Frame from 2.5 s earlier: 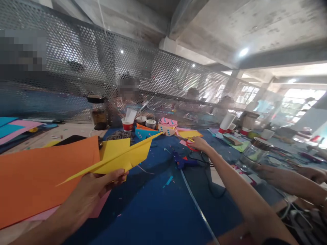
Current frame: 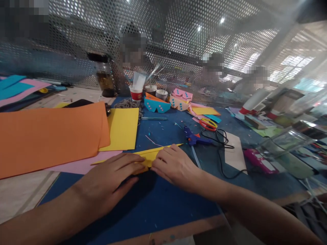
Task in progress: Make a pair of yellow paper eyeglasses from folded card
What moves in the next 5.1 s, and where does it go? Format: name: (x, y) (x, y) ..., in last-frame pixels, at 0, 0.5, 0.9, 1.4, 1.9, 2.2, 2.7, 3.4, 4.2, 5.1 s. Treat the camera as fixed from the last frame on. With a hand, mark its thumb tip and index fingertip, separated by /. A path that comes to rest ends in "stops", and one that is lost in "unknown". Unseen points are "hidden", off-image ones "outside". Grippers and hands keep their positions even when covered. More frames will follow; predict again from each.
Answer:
left hand: (136, 178)/(148, 171) (131, 180)/(146, 169) (136, 183)/(147, 171) stops
right hand: (153, 166)/(158, 168) (153, 162)/(155, 165) (155, 163)/(156, 167) (151, 166)/(156, 165) (155, 161)/(157, 166) (156, 160)/(158, 166) (156, 160)/(158, 167) (157, 157)/(158, 164) (154, 163)/(157, 165) (155, 164)/(158, 166)

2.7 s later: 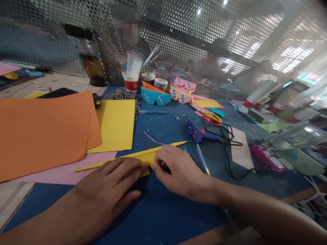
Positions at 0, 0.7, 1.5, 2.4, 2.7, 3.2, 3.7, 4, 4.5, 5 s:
left hand: (140, 190)/(148, 173) (138, 190)/(148, 174) (139, 188)/(148, 171) (138, 191)/(147, 175) (138, 190)/(147, 174) (140, 188)/(148, 174) (140, 187)/(148, 173) (139, 186)/(148, 174) stops
right hand: (158, 162)/(160, 170) (158, 158)/(161, 166) (155, 164)/(159, 167) (157, 166)/(161, 168) (157, 166)/(161, 167) (156, 165)/(160, 168) (157, 166)/(160, 168) (156, 163)/(159, 164) (159, 167)/(154, 172) (162, 178)/(161, 178)

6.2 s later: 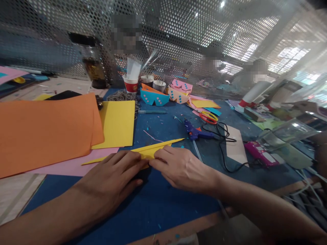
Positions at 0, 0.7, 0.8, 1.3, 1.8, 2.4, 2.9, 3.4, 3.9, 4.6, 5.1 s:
left hand: (139, 175)/(150, 164) (141, 177)/(148, 165) (141, 177)/(149, 164) (143, 179)/(149, 162) (143, 179)/(150, 162) (143, 176)/(151, 161) (142, 176)/(150, 161) (138, 172)/(146, 164) (138, 168)/(144, 165) (136, 165)/(139, 169) (136, 165)/(141, 169)
right hand: (158, 167)/(154, 166) (161, 170)/(160, 171) (162, 170)/(160, 171) (167, 156)/(160, 159) (201, 138)/(199, 134) (202, 133)/(196, 124) (197, 132)/(192, 124) (198, 135)/(193, 126) (191, 132)/(185, 131) (148, 163)/(151, 161) (149, 161)/(149, 163)

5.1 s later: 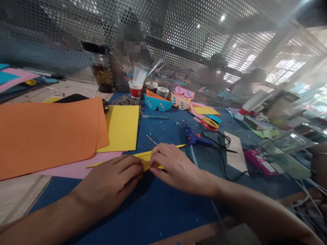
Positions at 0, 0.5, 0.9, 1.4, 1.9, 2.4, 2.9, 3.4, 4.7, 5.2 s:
left hand: (139, 170)/(143, 174) (140, 172)/(144, 175) (136, 176)/(149, 172) (134, 177)/(146, 172) (144, 174)/(143, 168) (141, 166)/(140, 170) (143, 165)/(144, 161) (144, 169)/(146, 166) (137, 171)/(143, 173) (133, 170)/(144, 170)
right hand: (151, 166)/(152, 168) (153, 165)/(151, 168) (155, 166)/(151, 169) (157, 166)/(152, 166) (153, 164)/(149, 166) (153, 159)/(151, 163) (155, 161)/(152, 166) (155, 161)/(150, 165) (156, 162)/(149, 167) (157, 162)/(148, 167)

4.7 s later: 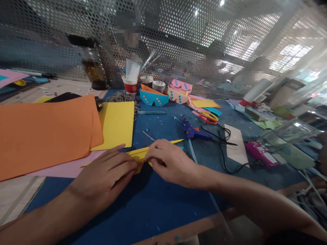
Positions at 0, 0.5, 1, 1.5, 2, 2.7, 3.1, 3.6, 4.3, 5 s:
folded yellow card eyeglasses: (140, 156) (139, 156) (141, 156) (139, 156) (140, 156) (138, 156) (138, 156) (141, 156) (139, 151) (147, 164)
left hand: (133, 168)/(140, 169) (129, 167)/(140, 166) (128, 169)/(140, 166) (130, 167)/(143, 165) (133, 167)/(138, 170) (132, 171)/(140, 173) (136, 169)/(142, 171) (140, 168)/(140, 170) (127, 164)/(131, 167) (136, 165)/(136, 163)
right hand: (153, 158)/(145, 163) (154, 158)/(144, 163) (157, 154)/(145, 160) (153, 158)/(142, 164) (147, 171)/(143, 165) (144, 169)/(145, 167) (143, 168)/(144, 164) (152, 150)/(150, 145) (158, 161)/(157, 155) (147, 160)/(147, 161)

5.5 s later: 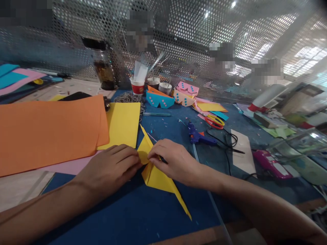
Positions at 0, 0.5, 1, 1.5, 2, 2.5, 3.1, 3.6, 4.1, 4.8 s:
left hand: (140, 162)/(140, 165) (141, 159)/(139, 163) (143, 159)/(139, 162) (137, 159)/(139, 163) (137, 160)/(138, 164) (130, 164)/(141, 165) (130, 170)/(139, 167) (130, 170)/(140, 168) (130, 170)/(140, 168) (127, 167)/(143, 165)
right hand: (150, 158)/(150, 161) (146, 162)/(149, 162) (144, 163)/(149, 164) (144, 161)/(148, 163) (144, 162)/(148, 163) (145, 161)/(148, 163) stops

